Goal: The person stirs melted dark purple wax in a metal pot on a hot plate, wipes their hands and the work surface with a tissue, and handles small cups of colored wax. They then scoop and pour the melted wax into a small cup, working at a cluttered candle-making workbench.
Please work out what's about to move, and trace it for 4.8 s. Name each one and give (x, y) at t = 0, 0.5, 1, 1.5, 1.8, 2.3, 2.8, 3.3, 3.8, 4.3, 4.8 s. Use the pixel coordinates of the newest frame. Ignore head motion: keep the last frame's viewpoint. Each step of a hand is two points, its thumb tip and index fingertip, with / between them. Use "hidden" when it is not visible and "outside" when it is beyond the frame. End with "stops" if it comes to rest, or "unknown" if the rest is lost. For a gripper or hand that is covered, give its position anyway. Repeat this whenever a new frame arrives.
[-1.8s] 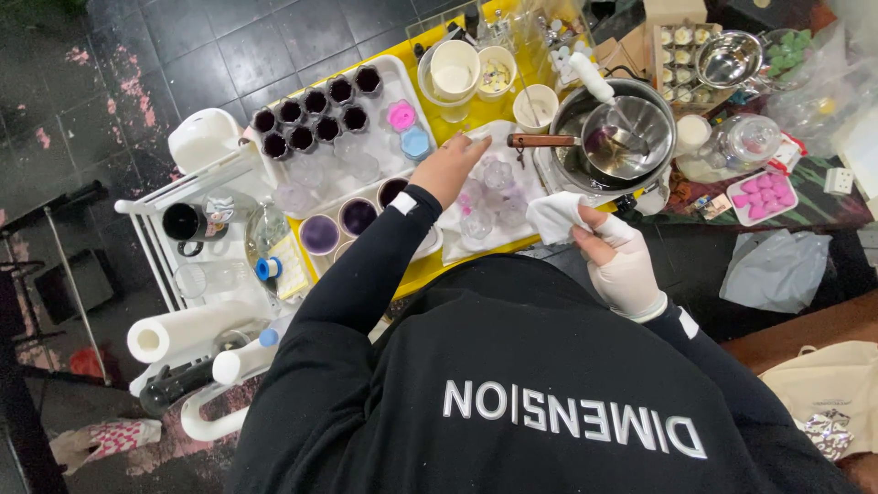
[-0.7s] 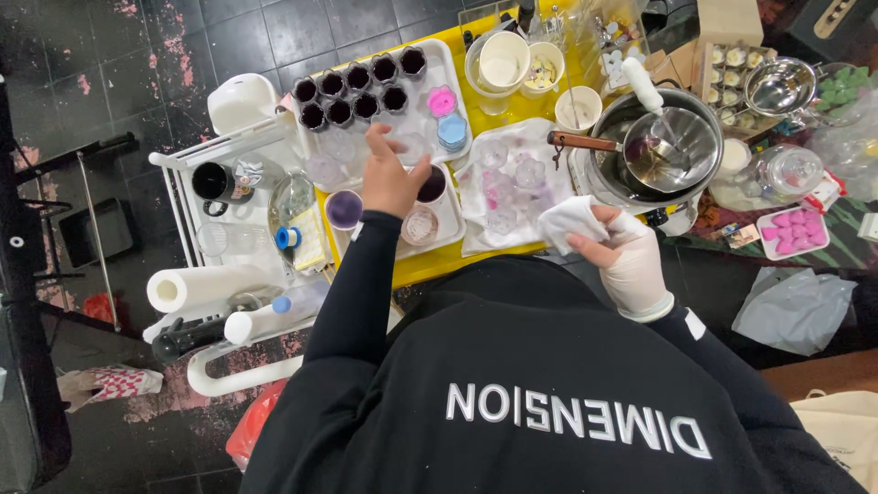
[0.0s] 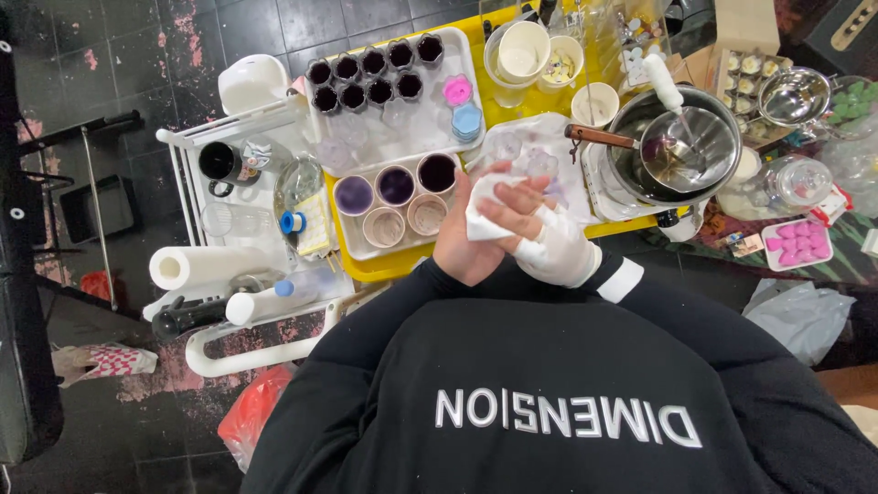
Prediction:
white tissue: (488, 209) (509, 191) (523, 214) (540, 155) (511, 166) (524, 183) (542, 208) (568, 203) (574, 216) (648, 244) (658, 248)
small clear plastic mold: hidden hidden (478, 185) (491, 186) (492, 181) (502, 185) (508, 192) (548, 226) (505, 199) (525, 129) (542, 137)
left hand: (451, 170)/(513, 164) (503, 198)/(510, 164) (442, 161)/(487, 139) (470, 161)/(489, 138) (443, 172)/(459, 127) (502, 168)/(506, 140) (530, 212)/(491, 159) (565, 246)/(559, 202) (531, 217)/(511, 167) (515, 143)/(535, 110) (529, 135)/(553, 126)
right hand: (508, 229)/(483, 220) (523, 217)/(502, 202) (529, 248)/(521, 239) (543, 184)/(540, 153) (523, 197)/(520, 164) (526, 216)/(514, 195) (542, 205)/(527, 181) (568, 204)/(543, 191) (602, 215)/(577, 198) (684, 252)/(660, 232) (693, 253)/(676, 237)

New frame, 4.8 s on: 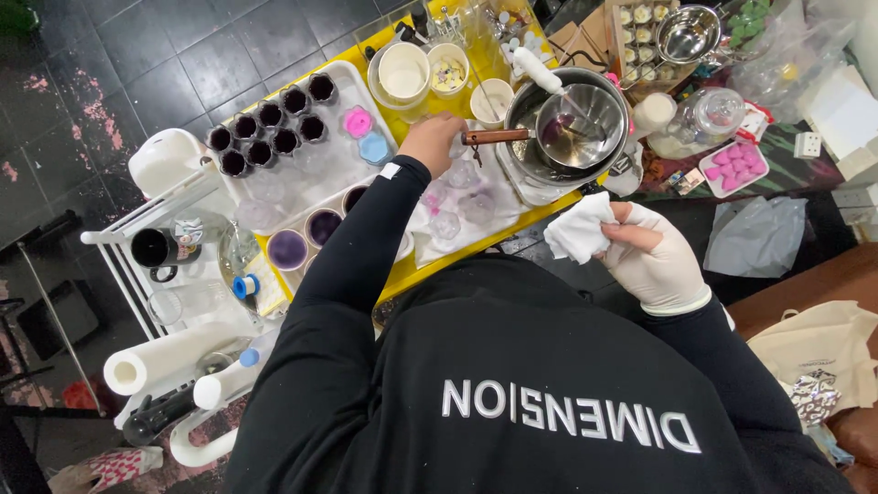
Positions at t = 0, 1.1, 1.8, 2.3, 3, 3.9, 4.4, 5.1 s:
white tissue: (579, 228) (272, 302) hidden hidden hidden hidden hidden hidden
paper cup of light purple wax: (287, 248) (287, 248) (287, 248) (279, 253) (278, 253) (280, 249) (259, 260) (335, 237)
left hand: (443, 146)/(462, 132) (283, 306)/(253, 303) (296, 286)/(257, 267) (305, 274)/(251, 244) (290, 301)/(269, 290) (311, 255)/(236, 238) (288, 266)/(203, 242) (366, 254)/(283, 196)
right hand: (610, 225)/(592, 213) (433, 249)/(421, 230) (466, 228)/(456, 220) (456, 244)/(449, 236) (425, 257)/(418, 250) (441, 261)/(434, 253) (447, 257)/(440, 247) (535, 227)/(526, 220)

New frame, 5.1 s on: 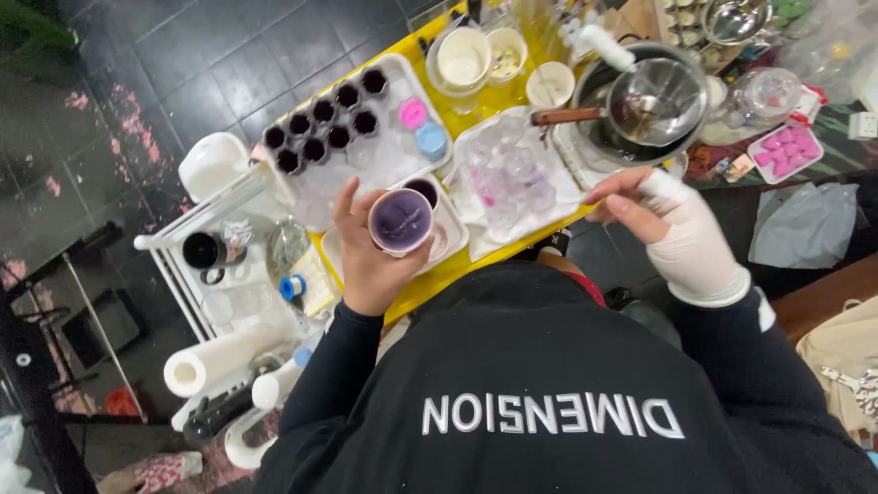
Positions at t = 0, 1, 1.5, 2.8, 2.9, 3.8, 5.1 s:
paper cup of light purple wax: (401, 221) (576, 147) (549, 157) (534, 167) (543, 161) (637, 102) (674, 91)
metal spoon with white wrapped handle: (620, 59) (612, 25) (590, 49) (604, 89) (621, 80) (696, 70) (706, 97)
left hand: (430, 238)/(353, 179) (606, 157)/(536, 114) (578, 167)/(503, 124) (561, 182)/(498, 126) (570, 179)/(508, 121) (629, 136)/(641, 51) (669, 125)/(669, 65)
right hand: (612, 202)/(600, 196) (610, 83)/outside (611, 62)/(598, 21) (614, 96)/(605, 70) (635, 90)/(626, 62) (726, 62)/(736, 34) (757, 88)/(762, 70)

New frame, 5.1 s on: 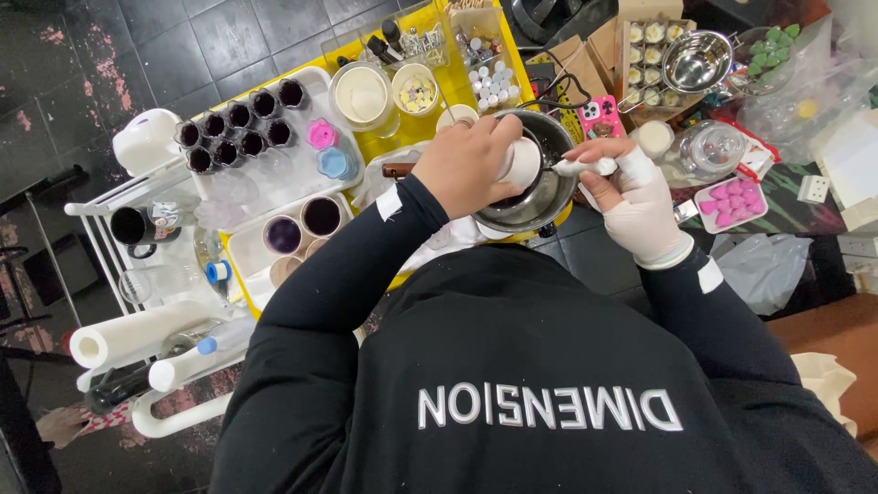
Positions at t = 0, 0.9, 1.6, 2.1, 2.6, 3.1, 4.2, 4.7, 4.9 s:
paper cup of light purple wax: (519, 163) (516, 161) (513, 155) (532, 149) (557, 149) (558, 145) stops
metal spoon with white wrapped handle: (568, 167) (561, 169) (556, 173) (580, 175) (622, 172) (639, 156) (625, 172) (629, 167) (631, 167)
left hand: (512, 195)/(510, 139) (530, 162)/(514, 131) (512, 146)/(511, 125) (530, 131)/(534, 116) (552, 121)/(563, 116) (547, 122)/(566, 119) (549, 118)/(566, 112) stops
right hand: (583, 175)/(587, 159) (576, 174)/(579, 158) (572, 182)/(577, 169) (585, 188)/(598, 176) (635, 183)/(644, 175) (650, 164)/(659, 149) (629, 186)/(646, 179) (644, 177)/(658, 166) (652, 172)/(666, 161)

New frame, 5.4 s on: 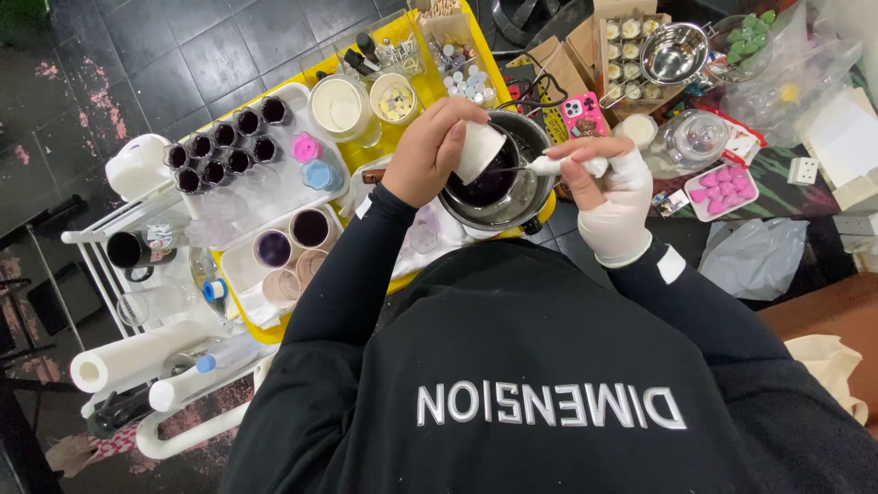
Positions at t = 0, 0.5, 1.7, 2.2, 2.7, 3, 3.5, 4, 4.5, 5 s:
paper cup of light purple wax: (477, 151) (476, 153) (451, 148) (454, 152) (468, 152) (468, 149) (463, 146) (435, 128) (416, 157) (440, 178)
metal spoon with white wrapped handle: (547, 166) (543, 163) (550, 171) (538, 176) (519, 186) (513, 180) (519, 172) (538, 170) (539, 174) (576, 166)
left hand: (459, 123)/(477, 120) (459, 128)/(475, 123) (430, 116)/(446, 116) (435, 122)/(448, 118) (451, 120)/(461, 116) (449, 122)/(460, 116) (444, 122)/(458, 113) (398, 100)/(420, 102) (384, 145)/(431, 143) (399, 160)/(435, 160)
right hand: (568, 163)/(580, 154) (566, 160)/(575, 150) (564, 185)/(581, 180) (540, 193)/(553, 193) (520, 201)/(529, 199) (514, 183)/(526, 180) (529, 177)/(539, 171) (550, 173)/(560, 163) (558, 180)/(568, 167) (602, 183)/(626, 158)

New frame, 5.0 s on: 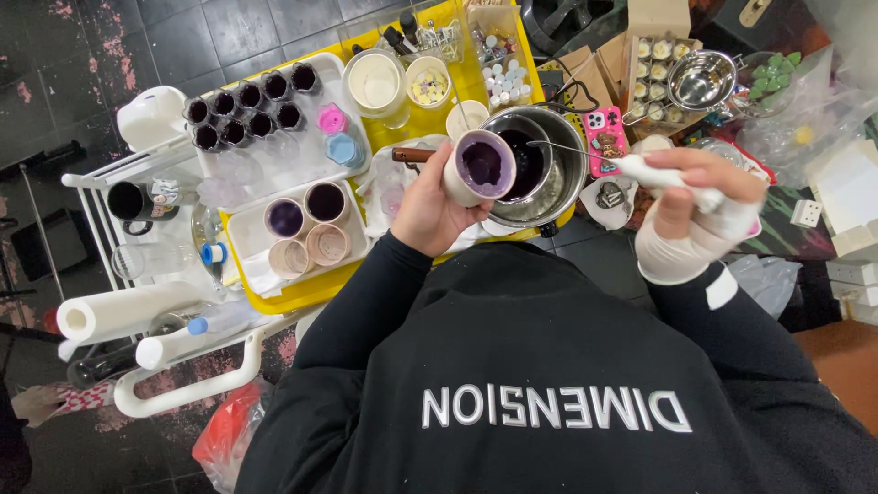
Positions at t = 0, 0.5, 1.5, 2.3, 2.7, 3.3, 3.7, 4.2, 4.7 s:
paper cup of light purple wax: (480, 167) (482, 196) (469, 197) (476, 203) (474, 204) (474, 203) (481, 199) stops
metal spoon with white wrapped handle: (637, 169) (553, 229) (559, 243) (541, 249) (531, 250) (527, 223) (539, 248) (562, 185) (575, 164)
left hand: (441, 144)/(477, 149) (454, 165)/(489, 166) (438, 166)/(477, 175) (445, 168)/(487, 173) (449, 171)/(486, 175) (447, 171)/(480, 173) (453, 169)/(486, 171) (464, 173)/(490, 182) (458, 169)/(484, 174)
right hand: (662, 189)/(689, 167) (570, 253)/(593, 232) (554, 274)/(589, 259) (526, 277)/(554, 270) (516, 281)/(534, 274) (521, 244)/(542, 236) (527, 273)/(556, 262) (568, 208)/(587, 196) (587, 170)/(618, 158)

